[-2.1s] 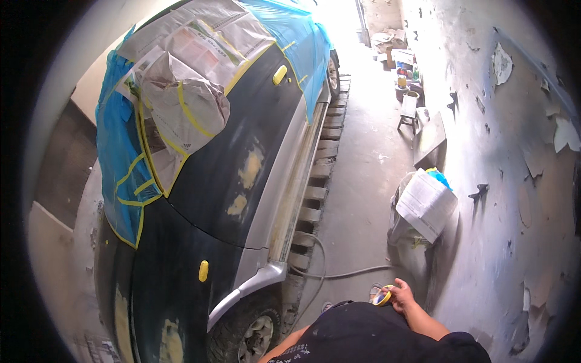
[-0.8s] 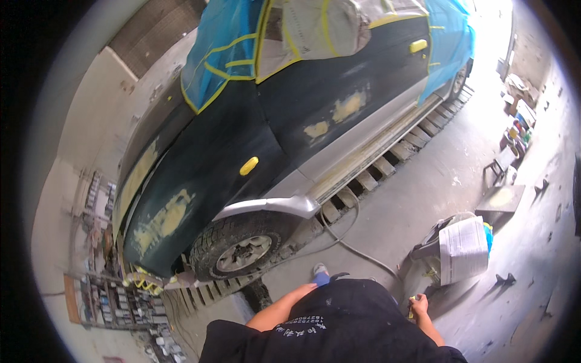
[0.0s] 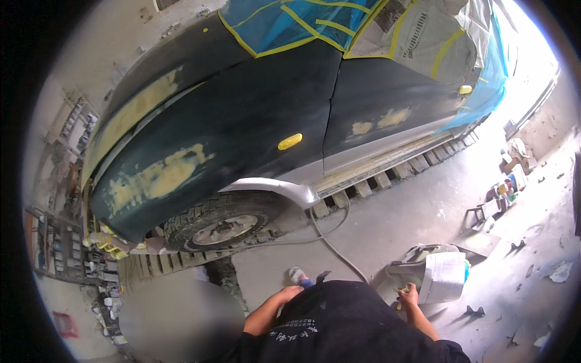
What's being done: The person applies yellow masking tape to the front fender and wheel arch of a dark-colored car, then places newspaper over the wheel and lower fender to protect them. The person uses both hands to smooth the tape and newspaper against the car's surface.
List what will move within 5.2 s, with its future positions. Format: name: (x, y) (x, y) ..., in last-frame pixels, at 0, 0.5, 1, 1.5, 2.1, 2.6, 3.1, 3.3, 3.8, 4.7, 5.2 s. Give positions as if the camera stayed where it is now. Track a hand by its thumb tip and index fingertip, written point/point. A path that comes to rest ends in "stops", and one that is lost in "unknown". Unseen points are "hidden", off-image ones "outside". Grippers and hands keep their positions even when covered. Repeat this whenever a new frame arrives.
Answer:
yellow masking tape roll: (401, 299) (400, 285) (393, 275) hidden hidden hidden (374, 260) (372, 259) (347, 266) (301, 251) (301, 250)
newspaper sheet with blue panel: hidden hidden hidden (282, 355) (282, 355) (282, 355) (283, 358) (284, 362) outside (289, 236) (308, 230)
left hand: (302, 287)/(305, 291) (294, 297)/(298, 299) (304, 313)/(311, 313) (315, 309)/(321, 308) (297, 323)/(301, 324) (291, 345)/(292, 349) (280, 340)/(279, 353) (286, 350)/(285, 354) outside (270, 258)/(266, 255) (289, 248)/(277, 242)
right hand: (399, 292)/(407, 285) (395, 272)/(397, 262) (383, 267)/(381, 260) (387, 264)/(384, 256) (387, 251)/(381, 244) (378, 245)/(370, 240) (364, 260)/(358, 256) (359, 259)/(353, 254) (338, 268)/(328, 261) (294, 293)/(287, 252) (296, 270)/(290, 254)

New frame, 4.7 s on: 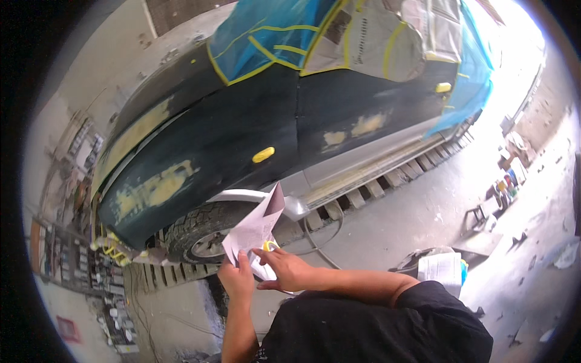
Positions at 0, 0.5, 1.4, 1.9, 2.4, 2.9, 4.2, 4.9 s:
yellow masking tape roll: (270, 247) (269, 246) (271, 254) (272, 258) (247, 286) (273, 277) (252, 273) (253, 274)
newspaper sheet with blue panel: (256, 231) (270, 225) (240, 237) (208, 288) (168, 285) (204, 296) (221, 295) (222, 298)
left hand: (242, 252)/(241, 251) (255, 241)/(249, 239) (175, 268)/(178, 268) (135, 277)/(140, 270) (122, 323)/(122, 308) (142, 323)/(143, 311) (229, 302)/(217, 302) (224, 311)/(224, 314)
right hand: (264, 285)/(257, 248) (265, 264)/(259, 248) (321, 209)/(319, 193) (280, 277)/(270, 263) (266, 315)/(243, 297) (265, 291)/(258, 277) (252, 298)/(245, 289) (254, 298)/(246, 287)

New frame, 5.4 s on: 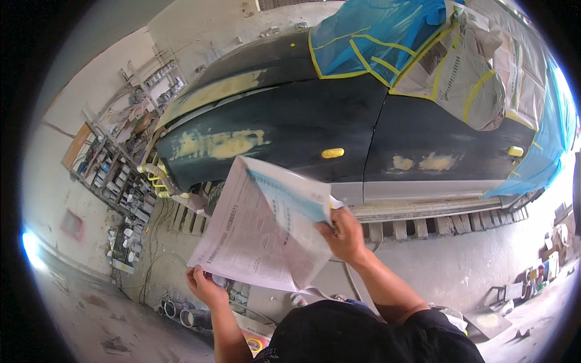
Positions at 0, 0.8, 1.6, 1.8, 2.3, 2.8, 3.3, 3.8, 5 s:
yellow masking tape roll: (337, 205) hidden (355, 268) (345, 271) (335, 195) (289, 160) (263, 162) (261, 167) (237, 113)
newspaper sheet with blue panel: (263, 227) (284, 202) (227, 227) (220, 213) (211, 171) (213, 155) (195, 143) (204, 141) (212, 135)
left hand: (196, 266)/(196, 266) (134, 225)/(136, 225) (138, 166)/(139, 168) (143, 145)/(144, 147) (174, 99)/(175, 99) (175, 91)/(175, 91) (204, 63)/(204, 62) (238, 68)/(238, 67) (245, 85)/(251, 82)
right hand: (317, 226)/(327, 219) (421, 183)/(427, 171) (355, 258)/(361, 249) (346, 261)/(350, 256) (321, 204)/(331, 190) (270, 171)/(277, 156) (250, 171)/(253, 157) (247, 171)/(250, 158) (236, 124)/(240, 105)

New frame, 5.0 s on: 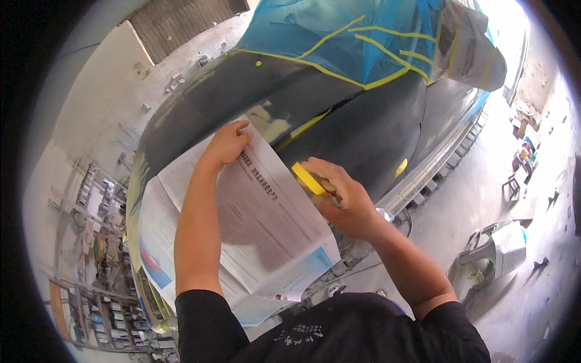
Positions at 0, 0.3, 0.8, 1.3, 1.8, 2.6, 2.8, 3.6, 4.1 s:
yellow masking tape roll: (310, 181) (285, 161) (270, 151) (269, 149) (263, 157) (334, 243) (342, 231) (343, 230) (354, 231)
newspaper sheet with blue panel: (238, 231) (230, 227) (224, 229) (225, 229) (226, 229) (238, 226) (238, 224) (240, 226) (248, 226)
left hand: (248, 135)/(248, 128) (248, 140)/(254, 133) (239, 146)/(250, 130) (249, 151)/(256, 137) (252, 145)/(253, 146) (238, 117)/(236, 119) (241, 115)/(239, 115) (242, 127)/(242, 118) (259, 155)/(256, 136)
right hand: (318, 197)/(308, 165) (293, 188)/(275, 161) (280, 177)/(256, 160) (277, 171)/(253, 157) (272, 170)/(258, 141) (339, 272)/(336, 239) (348, 256)/(346, 226) (349, 248)/(346, 225) (358, 246)/(355, 222)

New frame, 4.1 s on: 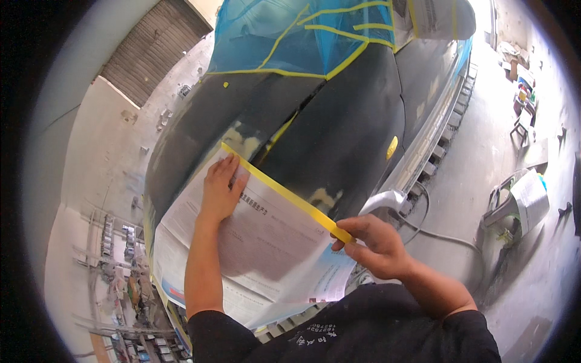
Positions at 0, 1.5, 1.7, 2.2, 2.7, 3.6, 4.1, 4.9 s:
yellow masking tape roll: (340, 234) (354, 231) (353, 233) (351, 235) (347, 231) (348, 231) (349, 232) (358, 242)
newspaper sheet with blue panel: (250, 245) (257, 244) (259, 246) (261, 247) (264, 246) (281, 253) (286, 254) (304, 261)
left hand: (242, 176)/(236, 159) (315, 259)/(311, 230) (321, 267)/(319, 238) (323, 267)/(321, 238) (320, 259)/(321, 234) (304, 209)/(321, 188) (306, 210)/(317, 199) (320, 210)/(327, 199)
right hand: (348, 248)/(339, 225) (350, 239)/(352, 228) (349, 239)/(352, 227) (346, 237)/(350, 233) (342, 233)/(348, 229) (342, 233)/(348, 230) (347, 239)/(346, 228) (353, 243)/(358, 239)

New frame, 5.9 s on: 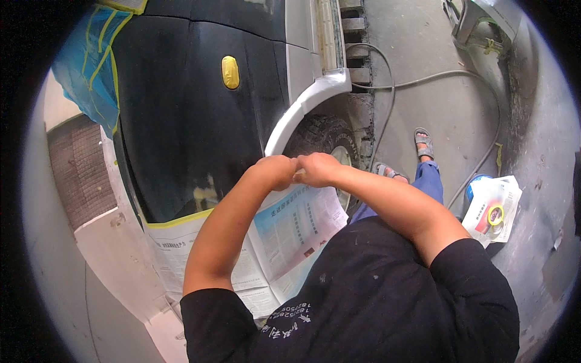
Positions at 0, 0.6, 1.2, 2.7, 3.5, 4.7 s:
yellow masking tape roll: (299, 172) (352, 166) (344, 163) (358, 157) (397, 170) (462, 243)
newspaper sheet with blue panel: (256, 243) (258, 241) (266, 237) (308, 225) (255, 244) (346, 211)
left hand: (283, 180)/(291, 169) (284, 184)/(294, 171) (306, 181)/(311, 175) (355, 169)/(349, 169) (355, 167)/(354, 165) (427, 180)/(428, 170)
right hand: (296, 179)/(300, 167) (346, 169)/(350, 156) (338, 165)/(347, 159) (358, 162)/(355, 148) (398, 154)/(400, 147) (467, 239)/(474, 230)

